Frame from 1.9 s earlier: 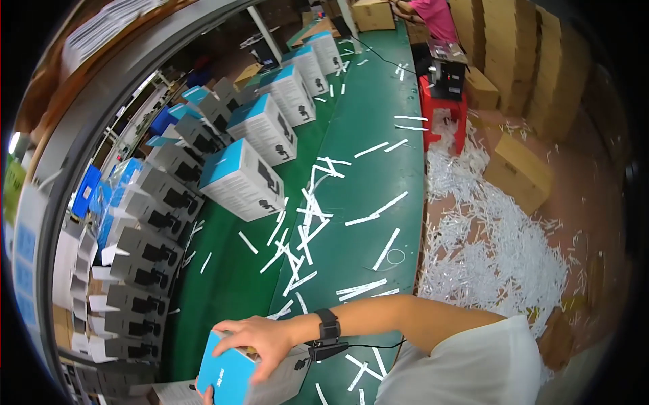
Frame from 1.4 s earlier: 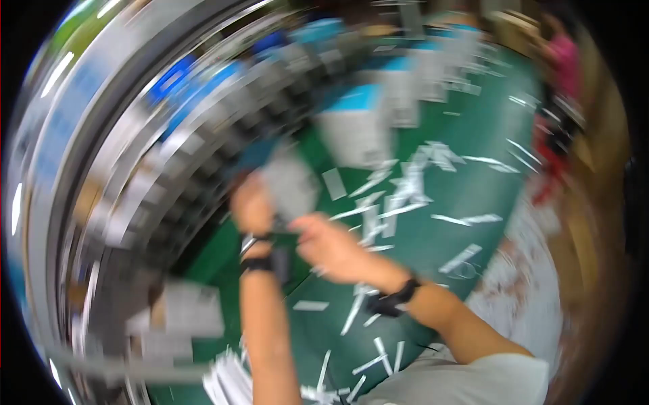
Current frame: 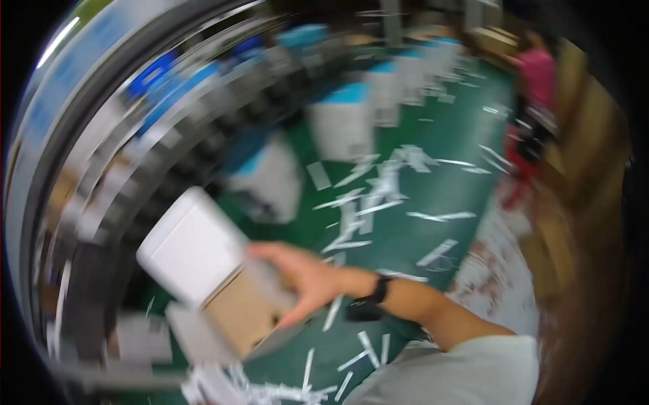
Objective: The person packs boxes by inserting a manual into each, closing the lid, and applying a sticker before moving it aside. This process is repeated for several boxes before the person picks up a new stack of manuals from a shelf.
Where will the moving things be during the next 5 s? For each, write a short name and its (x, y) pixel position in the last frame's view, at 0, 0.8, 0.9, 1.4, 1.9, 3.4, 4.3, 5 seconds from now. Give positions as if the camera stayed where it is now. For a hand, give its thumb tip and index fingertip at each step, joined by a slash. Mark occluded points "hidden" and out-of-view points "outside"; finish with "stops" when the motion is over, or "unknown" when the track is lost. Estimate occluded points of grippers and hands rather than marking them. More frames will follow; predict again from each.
white product box with blue lid: (241, 304) (260, 313) (261, 316) (253, 316) (260, 310) (251, 314) (231, 336) (246, 329)
yellow utility knife: hidden (296, 285) (296, 286) (297, 271) (299, 254) (261, 203) hidden (309, 322)
white folded manual: hidden (179, 350) (165, 351) hidden hidden hidden hidden hidden
left hand: (230, 371)/(207, 359) (159, 356)/(109, 334) (152, 353)/(103, 338) (254, 367)/(205, 354) (305, 332)/(286, 316) (302, 344)/(278, 321) (282, 351)/(271, 342) (272, 351)/(245, 341)
right hand: (284, 324)/(253, 249) (297, 332)/(253, 250) (297, 331)/(253, 248) (330, 331)/(284, 280) (290, 261)/(293, 252) (241, 199)/(226, 199) (250, 346)/(243, 338) (303, 349)/(284, 316)

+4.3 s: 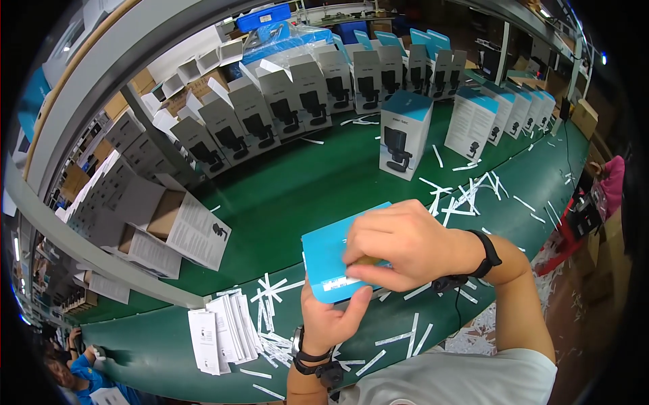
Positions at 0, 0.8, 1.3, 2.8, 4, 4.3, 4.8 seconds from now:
white product box with blue lid: (345, 253) (355, 254) (365, 255) (362, 248) (368, 141) stops
white product box with blue lid: (193, 228) (193, 228) (193, 228) (193, 228) (218, 216) (238, 222) (313, 261)
yellow utility knife: hidden (451, 242) (456, 245) hidden (447, 197) (432, 213) (435, 202)
left hand: (365, 292)/(359, 280) (356, 290)/(338, 270) (345, 286)/(324, 278) (345, 295)/(329, 295) (225, 199)/(205, 187) (243, 231)/(225, 213) (356, 292)/(358, 281)
right hand: (356, 270)/(359, 258) (437, 267)/(426, 237) (429, 260)/(432, 227) (388, 274)/(388, 247) (431, 190)/(427, 197) (412, 211)/(413, 217) (418, 211)/(410, 198)

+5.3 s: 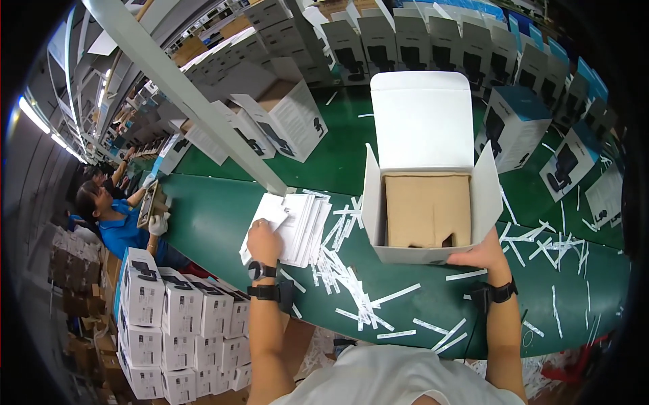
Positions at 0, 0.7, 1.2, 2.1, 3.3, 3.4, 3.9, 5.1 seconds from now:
white product box with blue lid: (428, 208) (441, 217) (441, 217) (424, 209) (404, 204) (408, 198) (410, 219) (406, 224)
yellow utility knife: (533, 223) (522, 219) (525, 232) (476, 211) (406, 192) (402, 202) (556, 142) hidden
white folded manual: (266, 221) (274, 235) hidden hidden hidden hidden hidden hidden
left hand: (274, 229)/(266, 220) (237, 261)/(125, 322) (373, 235)/(363, 196) (435, 267)/(439, 239) (436, 268)/(439, 242) (439, 267)/(445, 248) (447, 267)/(451, 241) (436, 267)/(439, 247)
right hand: (448, 259)/(460, 202) (513, 210)/(504, 202) (510, 227)/(505, 215) (460, 209)/(470, 207) (394, 199)/(405, 190) (387, 208)/(402, 193) (529, 149)/(540, 125) (441, 255)/(449, 234)

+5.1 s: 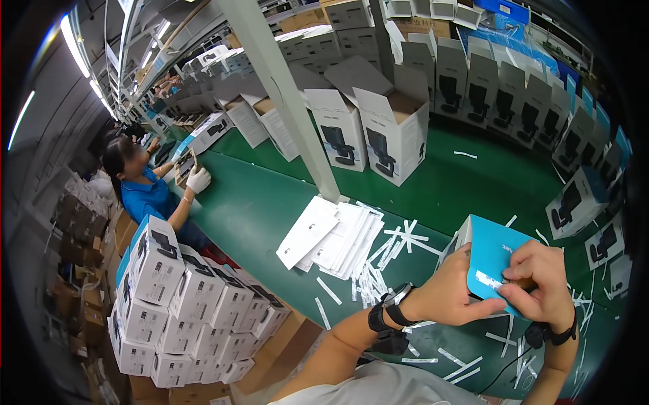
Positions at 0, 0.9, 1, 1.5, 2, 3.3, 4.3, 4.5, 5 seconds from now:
white product box with blue lid: (492, 263) (510, 254) (504, 258) (500, 253) (515, 239) (573, 196) stops
white product box with blue lid: (396, 132) (396, 132) (396, 132) (396, 132) (396, 132) (520, 251) (498, 257) stops
white folded manual: (306, 233) (306, 233) (306, 233) (306, 233) (306, 233) (306, 233) (356, 197) (529, 257) hidden
left hand: (499, 305)/(504, 287) (465, 290)/(468, 277) (462, 293)/(467, 283) (471, 294)/(472, 281) (493, 259)/(499, 213) (494, 307)/(501, 299) (313, 190)/(303, 204) (522, 266)/(529, 199) (490, 299)/(506, 250)
right hand: (503, 295)/(515, 277) (512, 304)/(523, 285) (510, 302)/(521, 286) (496, 299)/(516, 280) (526, 273)/(538, 254) (568, 248)/(562, 223) (548, 246)/(539, 238) (550, 245)/(541, 236) (526, 318)/(526, 293)

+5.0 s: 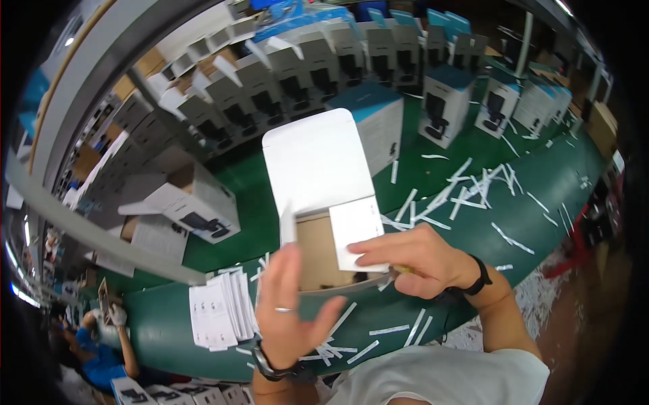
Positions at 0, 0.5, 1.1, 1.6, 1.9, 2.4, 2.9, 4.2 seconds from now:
white product box with blue lid: (330, 241) (340, 238) (328, 245) (332, 233) (343, 241) (350, 241) (334, 258) (354, 248)
yellow utility knife: (404, 269) (406, 208) (331, 224) (303, 256) (450, 154) (423, 145) (366, 270) (422, 280)
left hand: (332, 293)/(298, 252) (373, 283)/(359, 253) (379, 288)/(373, 261) (377, 291)/(375, 267) (373, 290)/(373, 265) (359, 293)/(367, 263) (350, 300)/(345, 274) (336, 296)/(324, 293)
right hand: (391, 279)/(372, 258) (394, 211)/(401, 204) (319, 232)/(328, 220) (291, 270)/(302, 250) (423, 197)/(428, 147) (399, 165)/(408, 147) (353, 285)/(350, 273) (394, 278)/(395, 262)

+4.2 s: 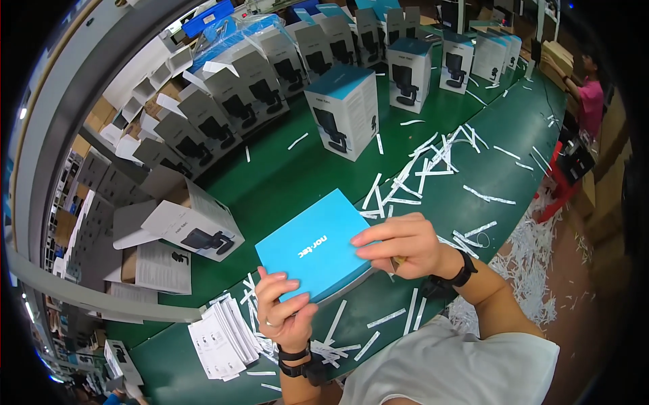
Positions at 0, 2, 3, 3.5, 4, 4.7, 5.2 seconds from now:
white product box with blue lid: (316, 249) (321, 128) stops
white product box with blue lid: (201, 223) (206, 214) (326, 270) (324, 272) (313, 281) (316, 267) (304, 270)
yellow utility knife: (396, 262) hidden (373, 175) (374, 196) (374, 200) (374, 208) (372, 214)
white folded manual: hidden (206, 358) (203, 355) (221, 352) hidden hidden hidden
left hand: (317, 298)/(303, 299) (222, 200)/(166, 220) (214, 339)/(215, 343) (254, 365)/(202, 395) (369, 312)/(318, 287) (368, 297)/(342, 272) (372, 297)/(347, 269)
right hand: (367, 268)/(362, 252) (382, 160)/(366, 170) (354, 180)/(348, 172) (355, 178)/(348, 185) (395, 285)/(364, 276) (363, 212)/(368, 206) (365, 221)/(369, 212)

